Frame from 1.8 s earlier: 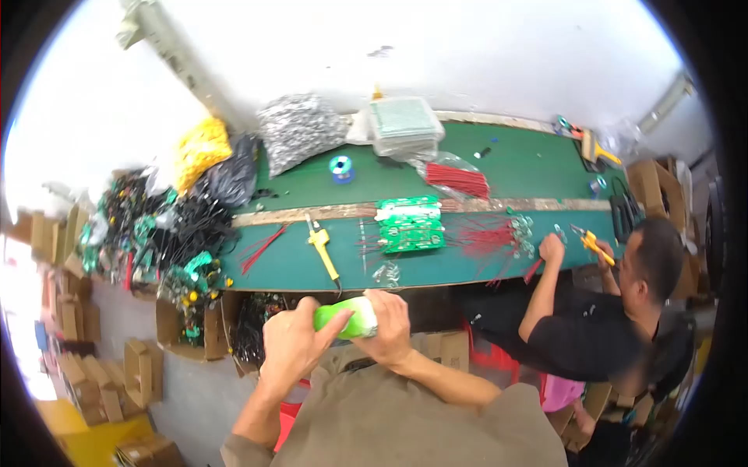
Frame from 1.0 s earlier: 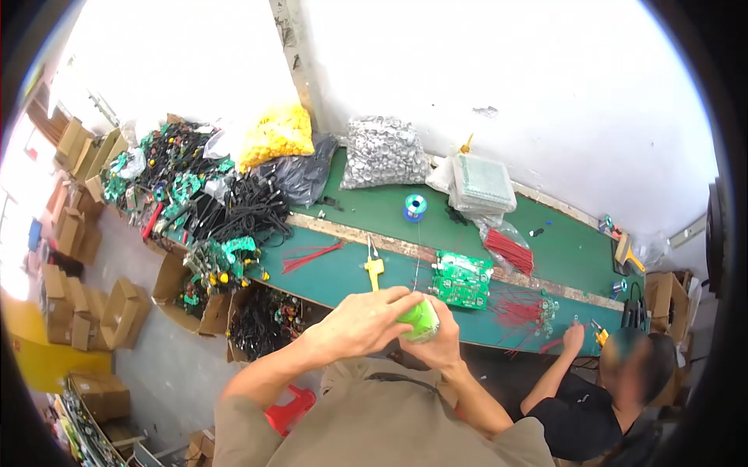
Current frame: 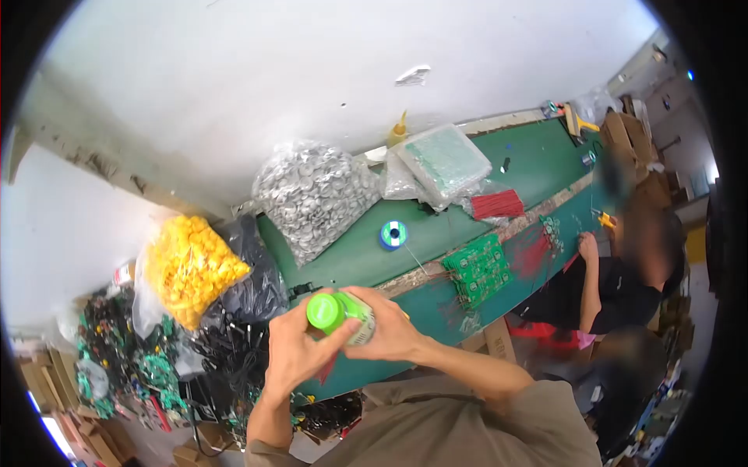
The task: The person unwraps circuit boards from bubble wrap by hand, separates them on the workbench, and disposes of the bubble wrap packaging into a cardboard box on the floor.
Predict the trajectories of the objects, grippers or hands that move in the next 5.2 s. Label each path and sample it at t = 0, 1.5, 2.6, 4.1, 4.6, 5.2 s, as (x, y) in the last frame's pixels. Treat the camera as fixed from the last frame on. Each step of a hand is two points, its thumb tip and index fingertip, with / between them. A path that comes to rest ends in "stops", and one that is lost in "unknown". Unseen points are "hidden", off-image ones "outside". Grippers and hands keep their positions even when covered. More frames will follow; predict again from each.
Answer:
green plastic bottle: (344, 316) (367, 143) stops
bubble-wrapped pack of circuit boards: (445, 161) (445, 161) (449, 161) (466, 331) (421, 269) (508, 300)
left hand: (353, 324)/(331, 300) (388, 155)/(371, 131) (451, 178)/(424, 179) (436, 351)/(415, 330) (399, 344)/(401, 300) (512, 330)/(463, 279)
right hand: (348, 347)/(347, 289) (490, 211)/(501, 191) (474, 148)/(471, 142) (564, 284)/(571, 294) (559, 248)/(544, 241) (541, 303)/(510, 329)

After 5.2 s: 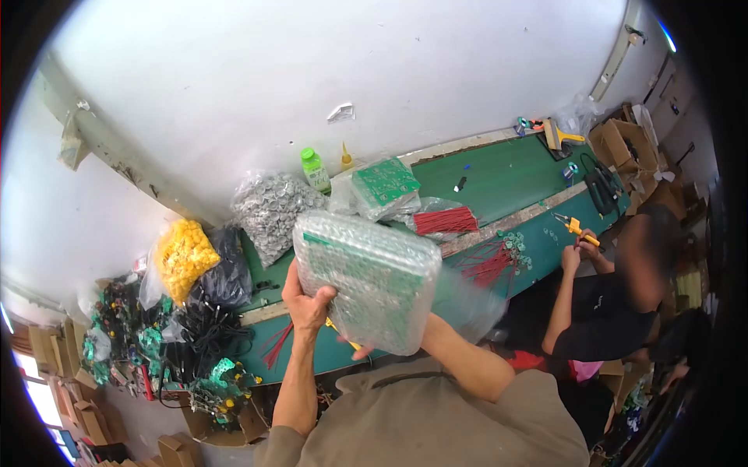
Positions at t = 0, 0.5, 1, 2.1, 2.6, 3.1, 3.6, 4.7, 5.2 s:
bubble-wrapped pack of circuit boards: (367, 280) (376, 307) (390, 307) (397, 227) (318, 313) (285, 409) (292, 402) (290, 357) (289, 350)
green circuit board panels: hidden hidden hidden hidden hidden hidden hidden (225, 377) (235, 331)
left hand: (333, 292)/(309, 252) (277, 252)/(355, 231) (309, 253)/(364, 258) (277, 432)/(270, 428) (326, 359)/(302, 335) (272, 428)/(254, 405) (272, 403)/(248, 374) (214, 407)/(221, 397) (247, 355)/(239, 352)
right hand: (383, 279)/(344, 297) (387, 299)/(349, 329) (373, 304)/(346, 354) (426, 235)/(408, 225) (343, 326)/(337, 306) (311, 316)/(308, 368) (306, 390)/(280, 386) (337, 358)/(312, 341) (299, 364)/(291, 342)

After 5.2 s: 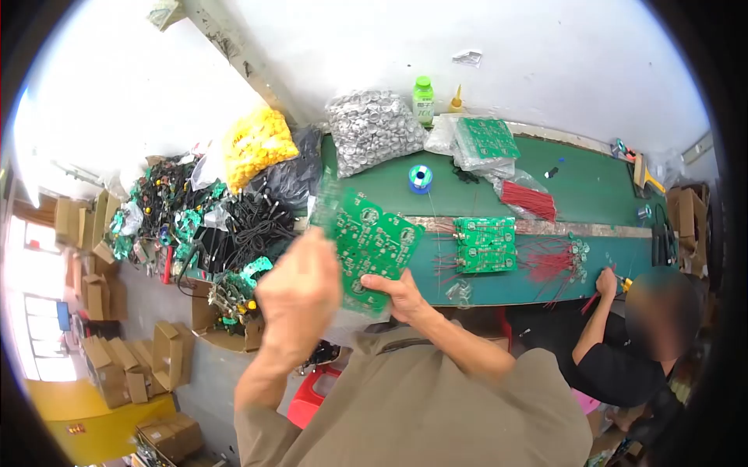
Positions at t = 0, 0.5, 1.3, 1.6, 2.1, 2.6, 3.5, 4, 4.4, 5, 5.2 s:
bubble-wrapped pack of circuit boards: (360, 263) (361, 278) (317, 313) (330, 314) (391, 310) (482, 320) (523, 313) (506, 344) (444, 381) (483, 379) (494, 365)
green circuit board panels: (325, 216) (368, 257) (315, 296) (330, 298) (392, 291) (478, 202) (489, 137) stops
green circuit board panels: hidden hidden hidden hidden hidden hidden hidden (470, 324) (469, 342) (465, 370) (474, 363)
left hand: (330, 248)/(320, 242) (357, 251)/(318, 211) (301, 281)/(280, 272) (298, 291)/(293, 275) (368, 285)/(359, 266) (452, 185)/(459, 183) (486, 154)/(468, 150) (468, 347)/(477, 326) (420, 375)/(451, 359) (407, 354)/(445, 353) (450, 370)/(456, 349)
right hand: (366, 280)/(363, 255) (374, 289)/(367, 265) (332, 326)/(318, 285) (365, 320)/(330, 289) (433, 326)/(391, 286) (505, 341)/(487, 311) (544, 333)/(529, 314) (527, 381)/(524, 345) (486, 393)/(466, 380) (491, 404)/(491, 378) (492, 395)/(501, 373)

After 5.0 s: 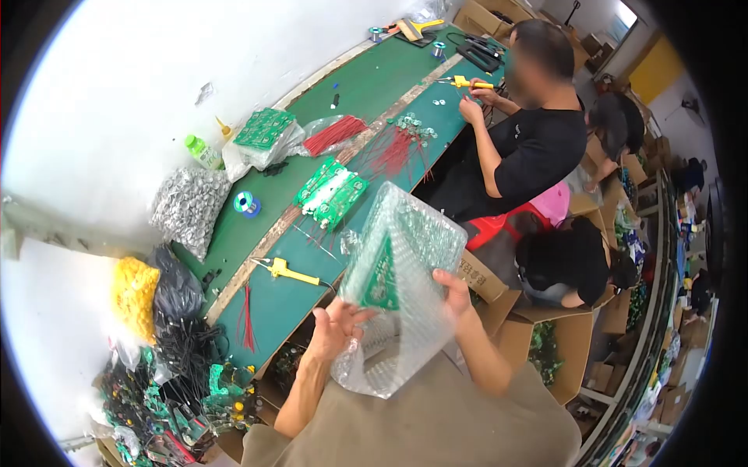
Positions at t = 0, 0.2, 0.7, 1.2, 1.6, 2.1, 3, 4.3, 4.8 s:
bubble-wrapped pack of circuit boards: (403, 269) (398, 250) (403, 282) (430, 276) (419, 277) (405, 275) (409, 275) (391, 256) (393, 254)
green circuit board panels: (381, 278) (382, 267) (392, 283) (402, 300) hidden hidden (391, 280) (390, 231) (393, 230)
left hand: (314, 312)/(357, 285) (367, 290)/(364, 274) (383, 311)/(368, 273) (400, 306)/(403, 272) (411, 275)/(404, 237) (378, 233)/(385, 218) (390, 260)/(380, 240) (396, 218)/(359, 200) (390, 225)/(357, 197)
right hand: (437, 276)/(414, 262) (424, 269)/(412, 249) (440, 255)/(407, 257) (435, 266)/(410, 272) (443, 249)/(415, 252) (428, 242)/(394, 242) (443, 243)/(420, 247) (429, 215)/(397, 222) (429, 222)/(398, 227)

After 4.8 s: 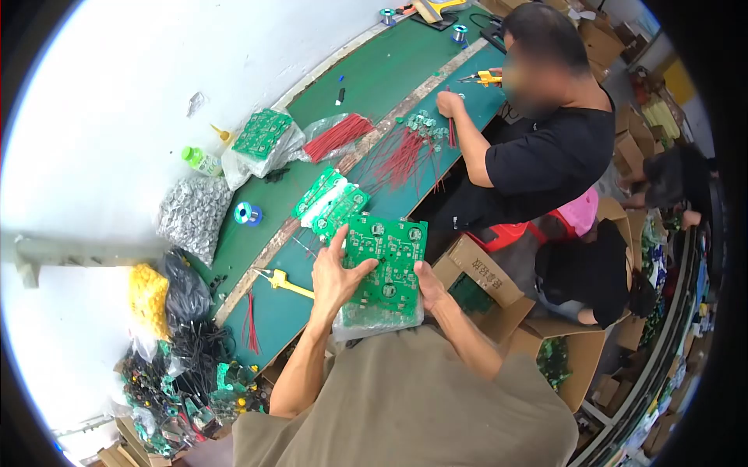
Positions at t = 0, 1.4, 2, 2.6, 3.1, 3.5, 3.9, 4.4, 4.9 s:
bubble-wrapped pack of circuit boards: (379, 292) (411, 259) (406, 246) (383, 370) (385, 341) (385, 322) (407, 292) (341, 314) (346, 352)
green circuit board panels: (385, 262) (260, 136) stops
left hand: (375, 265)/(342, 231) (240, 130)/(244, 125) (365, 277)/(375, 253) (361, 345)/(383, 338) (359, 321)/(362, 294) (336, 319)/(340, 319) (336, 352)/(341, 345) (299, 298)/(348, 308) (309, 333)/(344, 310)
right hand: (419, 264)/(390, 258) (442, 242)/(433, 235) (438, 245)/(432, 230) (420, 336)/(423, 310) (421, 344)/(415, 322) (429, 333)/(422, 311) (460, 322)/(461, 297) (375, 355)/(391, 326) (378, 382)/(363, 385)

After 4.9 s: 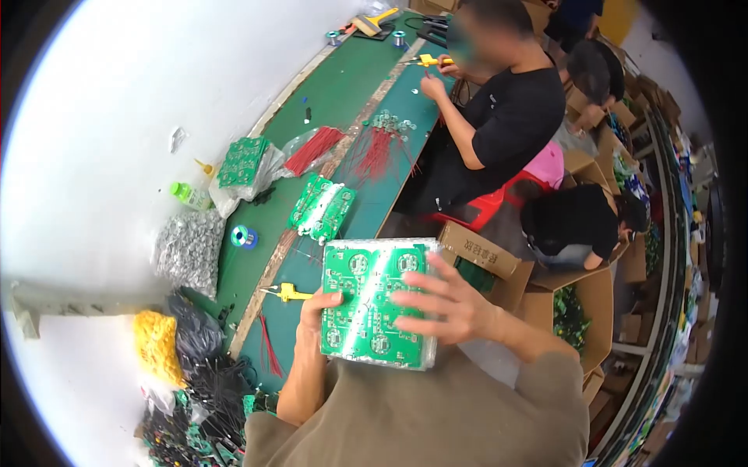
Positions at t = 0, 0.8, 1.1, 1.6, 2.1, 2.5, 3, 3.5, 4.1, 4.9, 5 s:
bubble-wrapped pack of circuit boards: (381, 304) (385, 274) (400, 273) (374, 243) (391, 258) (398, 262) (387, 257) (383, 242) (387, 231) (373, 206) (368, 195)
green circuit board panel: hidden hidden hidden hidden hidden hidden hidden (347, 228) (303, 196) (251, 136) (251, 136)
green circuit board panel: (374, 302) (384, 276) (399, 277) (370, 238) (393, 257) (418, 252) (402, 247) (397, 226) (401, 212) (380, 198) (374, 186)
left hand: (340, 296)/(365, 272) (363, 279)/(369, 255) (377, 276)/(382, 255) (336, 241)/(348, 224) (342, 227)/(376, 228) (378, 243)/(392, 235) (367, 258)/(378, 247) (354, 251)/(352, 248) (286, 218)/(280, 214) (284, 153)/(274, 151) (332, 174)/(313, 164)
right hand: (421, 323)/(409, 323) (423, 247)/(418, 254) (429, 256)/(423, 257) (461, 230)/(447, 224) (415, 240)/(399, 233) (424, 238)/(400, 239) (412, 230)/(388, 230) (412, 216)/(400, 207) (417, 201)/(399, 204) (398, 186)/(387, 187) (390, 178)/(382, 177)

